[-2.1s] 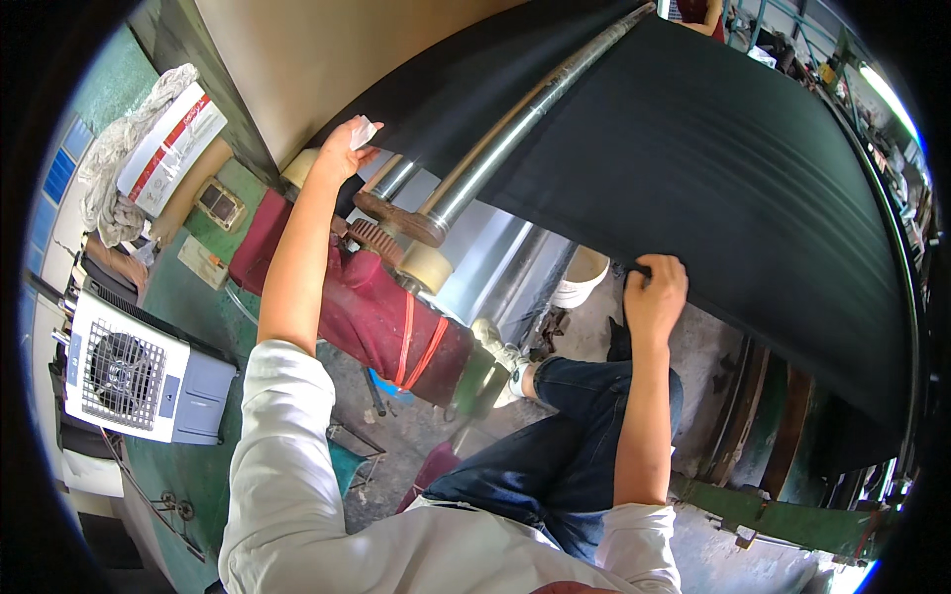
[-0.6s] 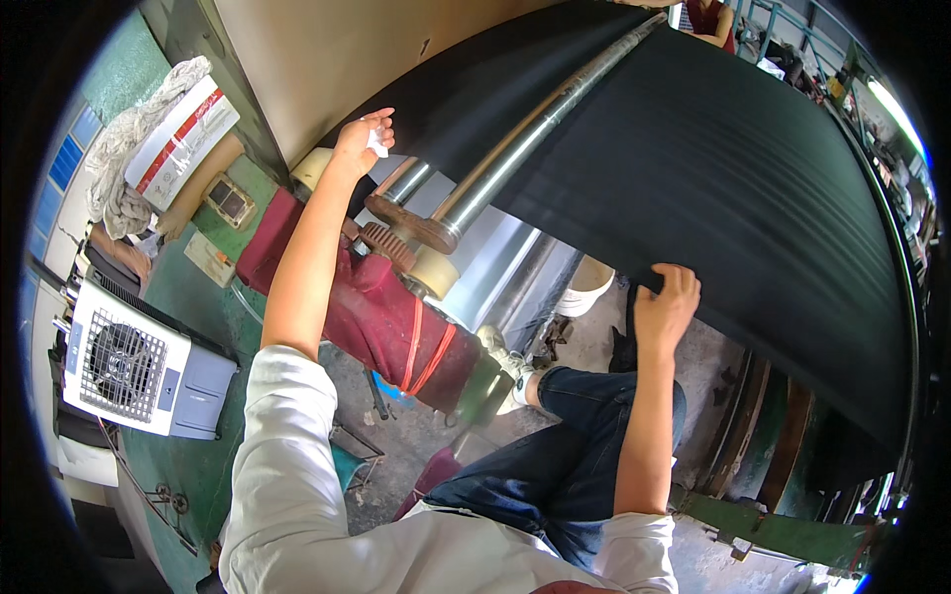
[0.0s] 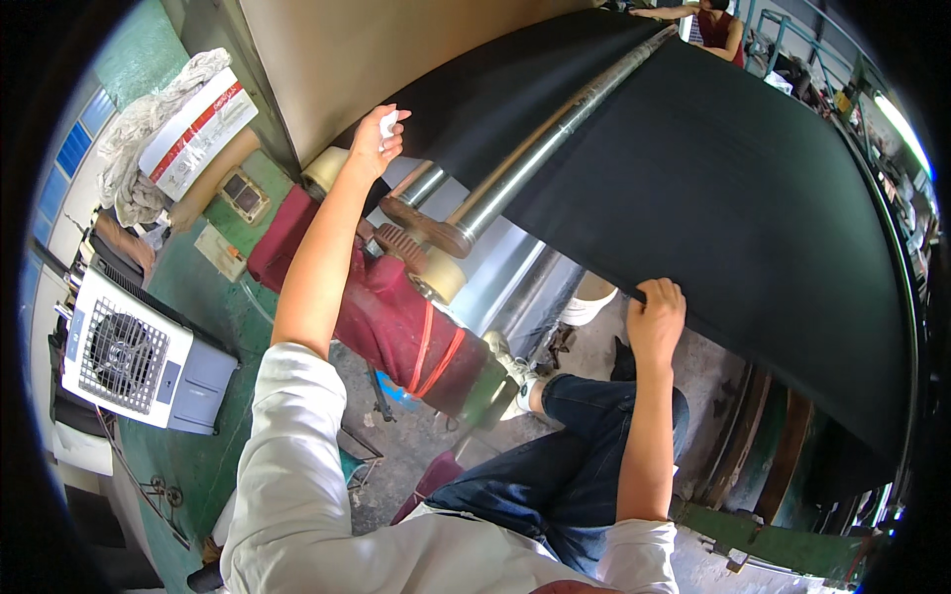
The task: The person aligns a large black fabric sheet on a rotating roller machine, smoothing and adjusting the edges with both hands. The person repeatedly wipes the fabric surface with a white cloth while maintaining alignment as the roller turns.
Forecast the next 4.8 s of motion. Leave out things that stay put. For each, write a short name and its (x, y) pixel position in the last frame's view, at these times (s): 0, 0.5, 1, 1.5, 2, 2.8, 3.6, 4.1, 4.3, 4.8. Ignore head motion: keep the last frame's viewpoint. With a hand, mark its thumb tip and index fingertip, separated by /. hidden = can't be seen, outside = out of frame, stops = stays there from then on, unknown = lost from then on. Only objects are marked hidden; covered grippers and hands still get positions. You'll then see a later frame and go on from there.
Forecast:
small white cloth: (388, 126) (389, 129) (383, 141) (378, 152) (381, 151) (383, 144) (378, 150) (376, 154) (371, 152) hidden
left hand: (393, 108)/(406, 114) (397, 116)/(404, 117) (384, 145)/(387, 123) (385, 141)/(380, 125) (389, 141)/(383, 124) (397, 110)/(392, 119) (383, 110)/(389, 120) (380, 124)/(383, 120) (371, 128)/(377, 119) (362, 131)/(370, 122)
right hand: (644, 299)/(643, 290) (680, 306)/(686, 287) (675, 298)/(680, 278) (613, 304)/(611, 296) (645, 306)/(645, 296) (616, 307)/(616, 297) (604, 304)/(602, 296) (629, 305)/(629, 299) (608, 304)/(606, 295) (624, 303)/(622, 297)

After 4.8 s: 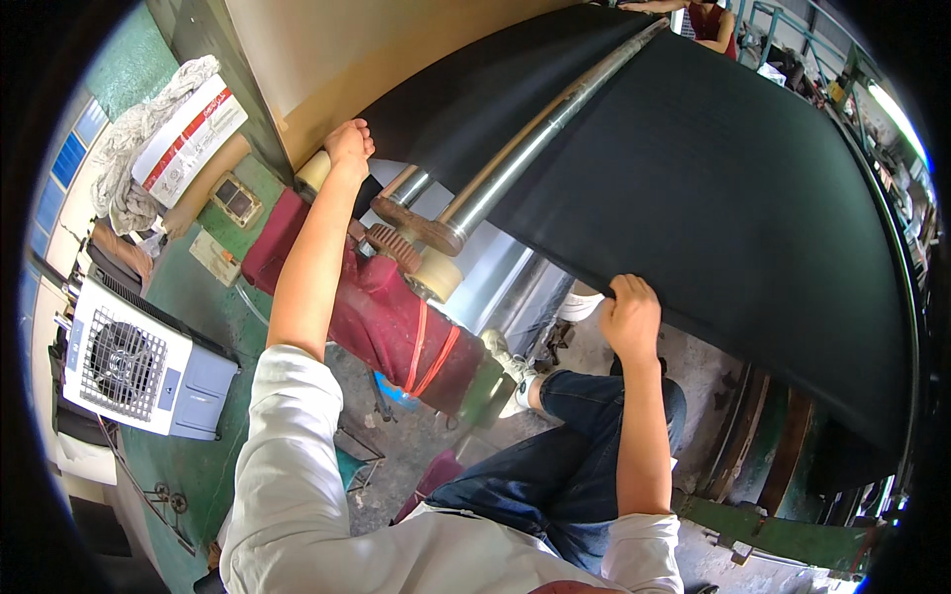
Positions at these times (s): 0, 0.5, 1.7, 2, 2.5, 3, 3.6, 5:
small white cloth: hidden hidden (358, 162) (378, 159) (375, 158) (377, 161) (359, 162) (372, 158)
left hand: (356, 131)/(364, 122) (366, 138)/(372, 123) (367, 151)/(375, 140) (379, 153)/(386, 144) (379, 152)/(385, 142) (380, 151)/(386, 142) (370, 150)/(382, 134) (380, 151)/(393, 132)
right hand: (621, 298)/(618, 292) (660, 294)/(664, 280) (616, 290)/(615, 280) (640, 292)/(643, 280) (652, 290)/(656, 276) (654, 285)/(659, 270) (624, 285)/(625, 272) (658, 287)/(665, 271)

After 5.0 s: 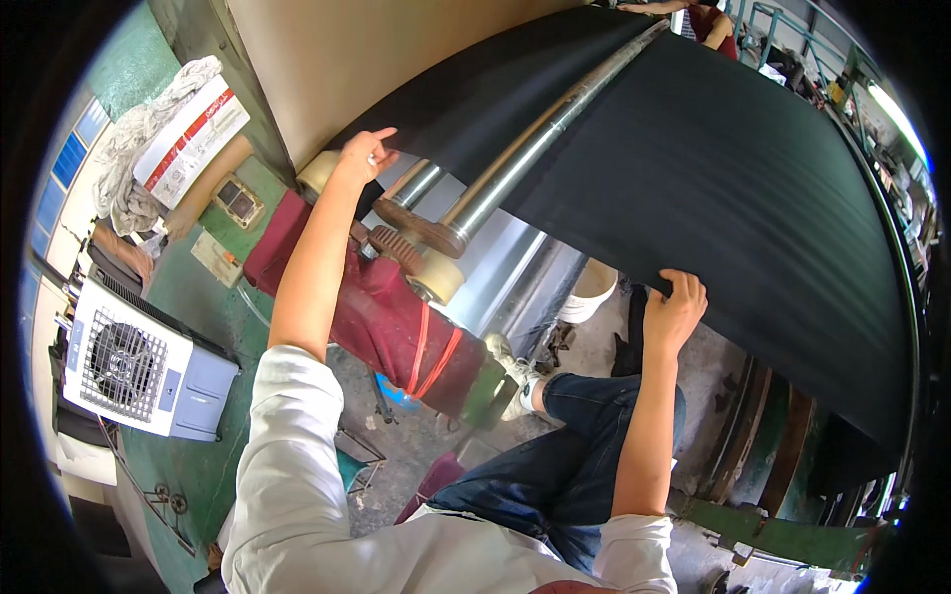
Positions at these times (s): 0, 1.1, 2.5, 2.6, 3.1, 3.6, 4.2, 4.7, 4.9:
large black fabric sheet: (676, 169) (662, 169) (614, 168) (639, 184) (629, 189) (607, 192) (625, 185) (615, 184) (611, 183)
left hand: (379, 153)/(392, 135) (364, 147)/(373, 135) (374, 134)/(378, 133) (378, 128)/(381, 136) (358, 134)/(354, 143) (407, 109)/(410, 94) (405, 114)/(406, 102) (408, 117)/(411, 108) (407, 119)/(411, 111)
right hand: (659, 289)/(665, 272) (594, 294)/(596, 285) (684, 300)/(680, 278) (732, 324)/(736, 307) (660, 351)/(662, 341) (606, 310)/(602, 295) (703, 359)/(707, 347) (613, 330)/(612, 323) (611, 308)/(606, 298)

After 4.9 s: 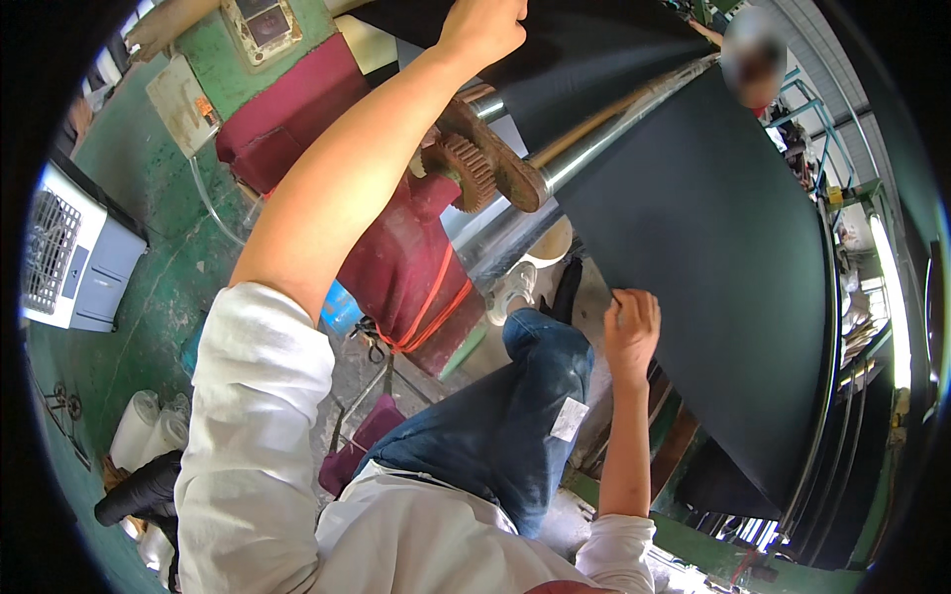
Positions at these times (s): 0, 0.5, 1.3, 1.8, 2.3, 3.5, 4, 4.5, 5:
large black fabric sheet: (692, 208) (700, 204) (691, 208) (697, 205) (691, 207) (704, 206) (702, 191) (720, 210) (732, 230)
left hand: (506, 22)/(515, 16) (510, 22)/(519, 17) (506, 27)/(514, 23) (509, 32)/(517, 27) (509, 31)/(517, 26) (509, 32)/(522, 27) (505, 38)/(518, 36) (492, 38)/(504, 33) (428, 42)/(447, 29)
right hand: (620, 305)/(621, 295) (686, 361)/(692, 351) (616, 299)/(613, 287) (698, 353)/(710, 339) (628, 330)/(631, 318) (659, 349)/(659, 345) (624, 301)/(626, 290) (668, 349)/(675, 339) (639, 294)/(643, 281)

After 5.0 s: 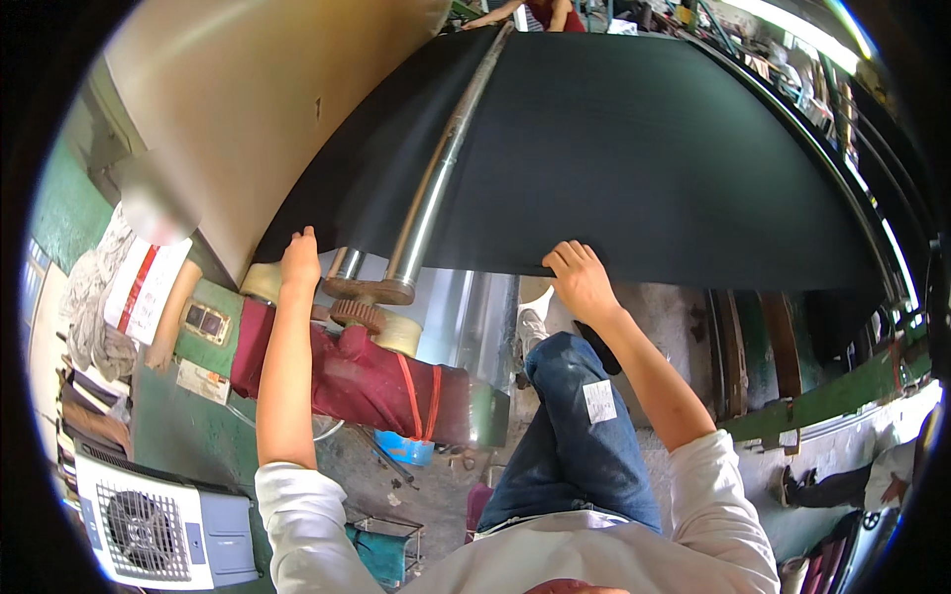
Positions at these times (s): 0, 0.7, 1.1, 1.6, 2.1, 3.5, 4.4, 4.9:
large black fabric sheet: (580, 156) (581, 163) (582, 165) (564, 159) (569, 172) (563, 155) stops
left hand: (305, 248)/(308, 230) (312, 237)/(313, 242) stops
right hand: (561, 272)/(553, 262) (611, 284)/(612, 271) (550, 278)/(545, 270) (647, 258)/(642, 242) (576, 295)/(574, 287) (624, 262)/(619, 247) (615, 264)/(613, 250) (556, 275)/(552, 267)

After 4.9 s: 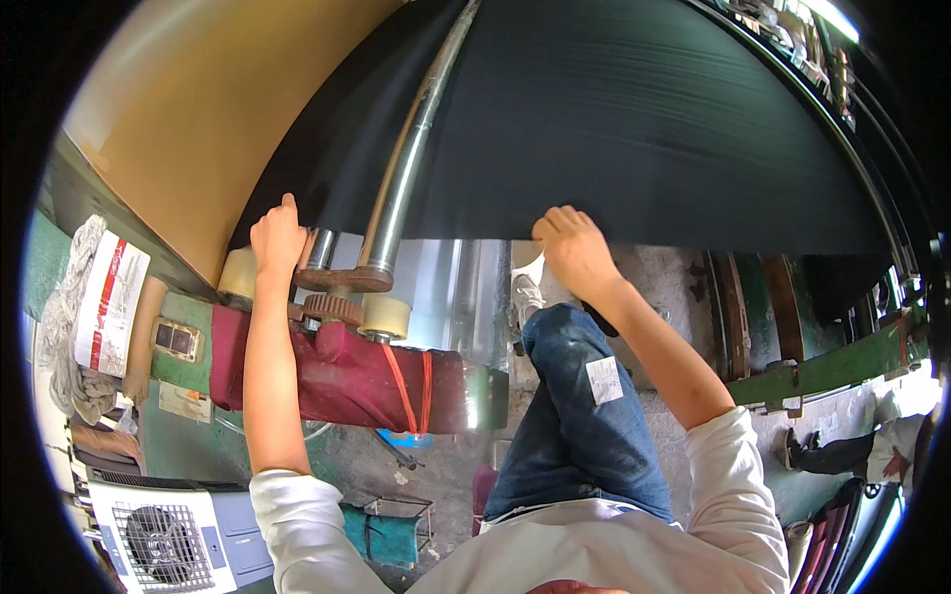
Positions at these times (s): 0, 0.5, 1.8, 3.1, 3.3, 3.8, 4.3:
right hand: (551, 243)/(545, 235) (594, 244)/(591, 232) (615, 229)/(608, 214) (602, 235)/(593, 219) (573, 237)/(564, 222) (632, 220)/(622, 206) (566, 235)/(560, 222)

